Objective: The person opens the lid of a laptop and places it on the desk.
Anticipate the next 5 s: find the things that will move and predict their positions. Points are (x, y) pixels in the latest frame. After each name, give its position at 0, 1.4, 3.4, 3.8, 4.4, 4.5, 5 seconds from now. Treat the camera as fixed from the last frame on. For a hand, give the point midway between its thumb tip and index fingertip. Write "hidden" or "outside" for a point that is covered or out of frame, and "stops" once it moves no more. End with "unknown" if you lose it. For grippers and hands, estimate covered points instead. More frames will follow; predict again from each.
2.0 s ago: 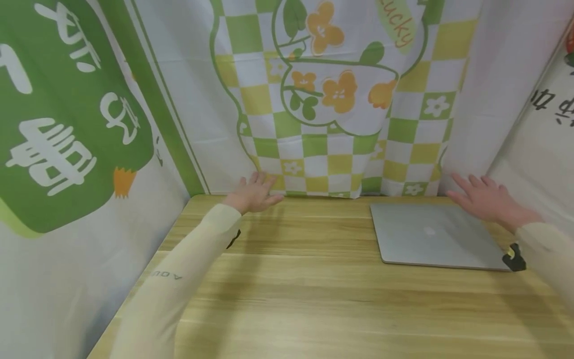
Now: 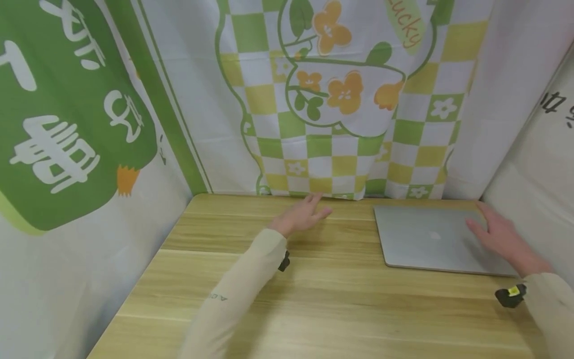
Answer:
left hand: (318, 200) (344, 213) (371, 228) (367, 231) (365, 238) stops
right hand: (460, 208) (472, 228) (473, 234) stops

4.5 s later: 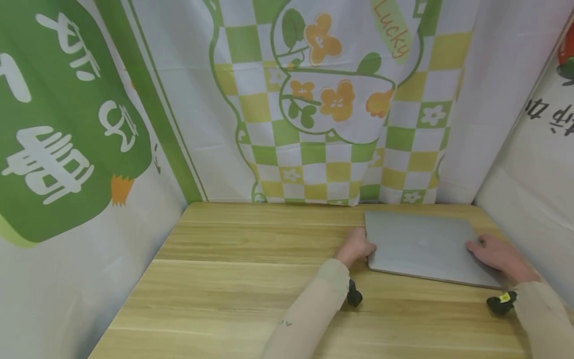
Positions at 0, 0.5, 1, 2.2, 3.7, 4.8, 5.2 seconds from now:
silver laptop: (428, 246) (425, 248) (423, 248) (416, 252) (407, 255) (399, 259) (397, 259)
left hand: (360, 242) (361, 244) (357, 246) (348, 245) (340, 248) (333, 250) (331, 251)
right hand: (464, 238) (462, 239) (460, 240) (452, 248) (443, 253) (437, 253) (435, 253)

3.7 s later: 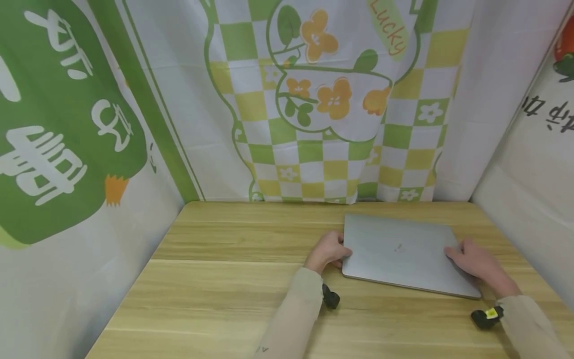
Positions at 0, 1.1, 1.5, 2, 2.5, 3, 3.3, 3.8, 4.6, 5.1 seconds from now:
silver laptop: (404, 253) (397, 257) (394, 258) (392, 259) (389, 259) (386, 260) (385, 261) (381, 261) (374, 263) (371, 264)
left hand: (338, 246) (331, 249) (328, 250) (326, 249) (322, 250) (320, 252) (319, 253) (315, 255) (310, 257) (306, 258)
right hand: (441, 251) (434, 251) (432, 251) (431, 250) (427, 250) (424, 252) (422, 254) (419, 253) (414, 252) (410, 252)

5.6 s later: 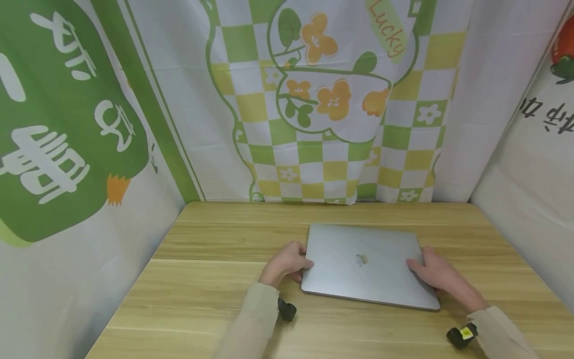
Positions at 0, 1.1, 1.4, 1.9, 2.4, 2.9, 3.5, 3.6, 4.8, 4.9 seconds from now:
silver laptop: (367, 264) (359, 267) (357, 267) (349, 268) (340, 270) (334, 272) stops
left hand: (301, 259) (294, 264) (292, 266) (284, 266) (276, 270) (270, 273) (266, 273) (266, 272) (272, 270) (272, 271)
right hand: (405, 253) (397, 256) (395, 257) (387, 258) (379, 261) (372, 263) (370, 265) (370, 265) (346, 274) (343, 276)

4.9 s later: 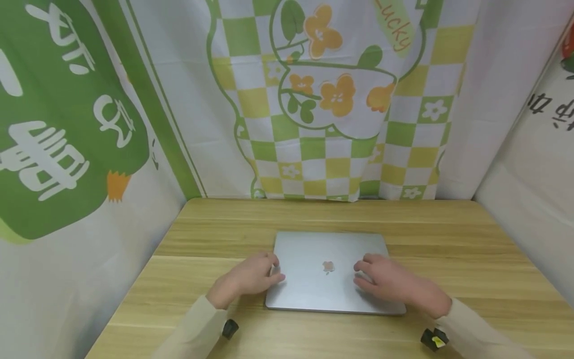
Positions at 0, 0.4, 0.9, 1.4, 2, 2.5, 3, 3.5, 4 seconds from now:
left hand: (274, 269) (272, 271) (269, 279) (265, 283) (264, 281) unknown
right hand: (346, 273) (328, 285) (314, 296) (311, 298) (312, 297) (315, 296) (315, 296) (318, 292) (319, 292)

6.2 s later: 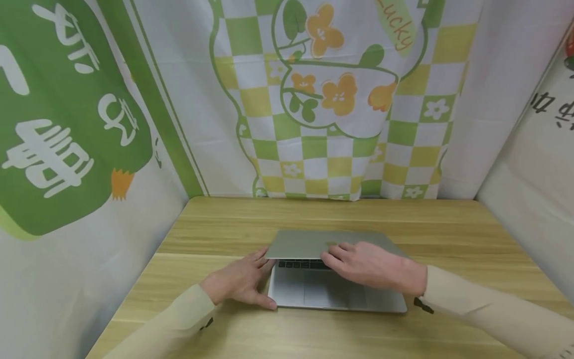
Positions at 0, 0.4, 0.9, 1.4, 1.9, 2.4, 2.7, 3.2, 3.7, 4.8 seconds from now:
silver laptop: (335, 269) (335, 268) (335, 267) (335, 262) (335, 258) (335, 255) (335, 252) (335, 249) (335, 246) (335, 242)
right hand: (324, 257) (324, 249) (325, 227) (324, 216) (318, 209) (318, 202) (322, 200) (326, 193) (326, 187) (329, 176)

